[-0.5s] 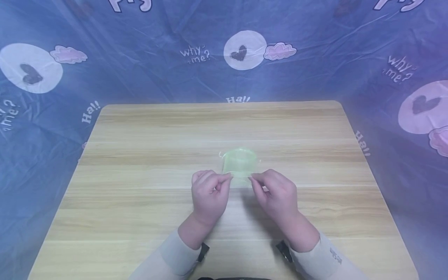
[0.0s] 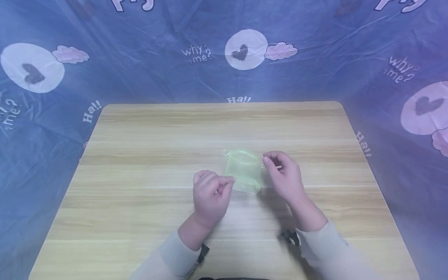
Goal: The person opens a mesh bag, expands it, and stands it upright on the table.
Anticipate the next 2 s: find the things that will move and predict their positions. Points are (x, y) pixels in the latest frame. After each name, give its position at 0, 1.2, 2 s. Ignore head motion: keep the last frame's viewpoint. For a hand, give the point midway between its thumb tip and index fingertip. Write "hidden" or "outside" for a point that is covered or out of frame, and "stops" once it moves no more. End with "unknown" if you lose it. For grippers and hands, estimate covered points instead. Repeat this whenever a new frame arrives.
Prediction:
left hand: (235, 183) (230, 170) (233, 174)
right hand: (269, 159) (262, 164) (254, 174)

